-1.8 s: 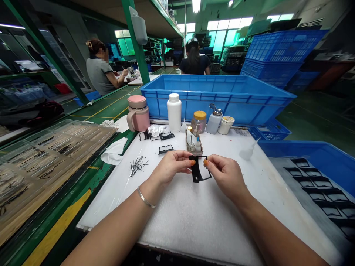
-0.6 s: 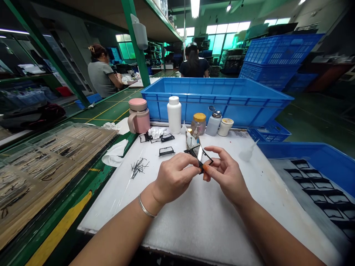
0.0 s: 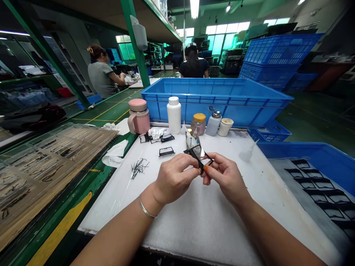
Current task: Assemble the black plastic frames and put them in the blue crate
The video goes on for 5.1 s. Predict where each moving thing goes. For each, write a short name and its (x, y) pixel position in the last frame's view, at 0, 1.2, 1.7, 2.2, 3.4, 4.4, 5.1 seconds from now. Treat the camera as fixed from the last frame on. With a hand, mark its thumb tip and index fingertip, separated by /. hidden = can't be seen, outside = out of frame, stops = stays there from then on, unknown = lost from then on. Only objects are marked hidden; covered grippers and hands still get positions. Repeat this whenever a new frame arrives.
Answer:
black plastic frame with clear window: (199, 158) (198, 156) (199, 155) (199, 155) (198, 156) (202, 161) (191, 151)
left hand: (196, 169)/(199, 175) (194, 167)/(199, 172) (197, 167)/(200, 172) (197, 167)/(202, 171) (194, 169)/(201, 174) (193, 165)/(203, 162) (190, 154)/(189, 151)
right hand: (203, 165)/(201, 158) (204, 163)/(200, 158) (206, 163)/(202, 158) (205, 162)/(202, 159) (207, 159)/(203, 161) (210, 157)/(209, 165) (246, 139)/(256, 133)

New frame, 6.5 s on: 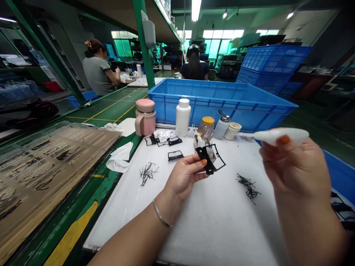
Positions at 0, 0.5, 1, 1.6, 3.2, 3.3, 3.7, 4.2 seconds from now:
translucent white glue bottle: (277, 136) (262, 157) (251, 160) (248, 161) stops
right hand: (274, 136)/(274, 135) (253, 156)/(253, 152) (241, 160)/(245, 154) (239, 160)/(244, 155) (245, 164)/(242, 159) unknown

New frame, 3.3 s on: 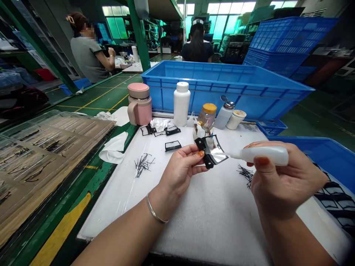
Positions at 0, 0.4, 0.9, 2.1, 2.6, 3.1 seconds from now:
left hand: (207, 153)/(207, 148) (207, 153)/(207, 148) (208, 154)/(207, 149) (207, 155)/(207, 149) (207, 154)/(207, 148) (201, 151)/(200, 145)

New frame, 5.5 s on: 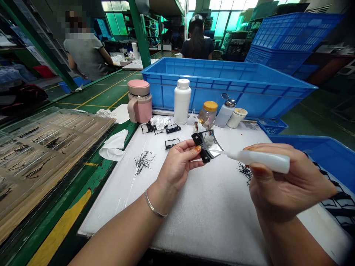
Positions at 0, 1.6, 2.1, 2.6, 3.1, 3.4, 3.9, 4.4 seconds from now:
black plastic frame with clear window: (207, 146) (208, 146) (190, 132) (193, 133) (190, 133) (192, 133) (204, 143) (213, 151)
translucent white glue bottle: (262, 160) hidden (224, 161) (244, 143) hidden hidden hidden hidden
thin metal rod: hidden hidden hidden hidden hidden (204, 131) (243, 132) (236, 134)
left hand: (203, 150)/(202, 144) (204, 149)/(202, 143) (186, 137)/(183, 131) (191, 140)/(186, 133) (188, 137)/(183, 132) (190, 138)/(186, 133) (200, 145)/(200, 140) (208, 150)/(209, 147)

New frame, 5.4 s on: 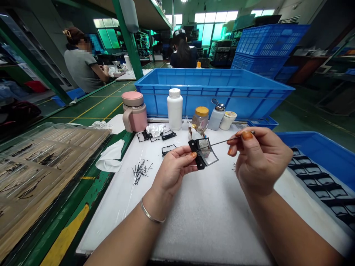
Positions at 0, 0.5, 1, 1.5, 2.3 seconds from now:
black plastic frame with clear window: (203, 153) (202, 152) (197, 148) (186, 139) (193, 145)
thin metal rod: (225, 141) (223, 142) (240, 134) (209, 134) hidden
left hand: (198, 153)/(199, 150) (197, 152)/(198, 149) (192, 150)/(192, 146) (181, 145)/(176, 141) (189, 146)/(189, 142)
right hand: (244, 132)/(239, 133) (241, 133)/(236, 134) (264, 125)/(259, 127) (215, 129)/(212, 132) (223, 130)/(221, 131)

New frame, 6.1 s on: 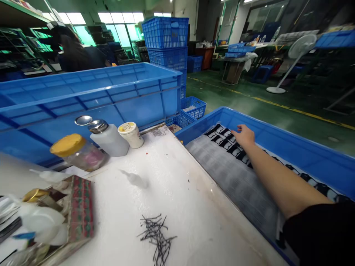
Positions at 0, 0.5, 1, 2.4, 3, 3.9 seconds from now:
black plastic frame: hidden hidden hidden (121, 178) outside hidden

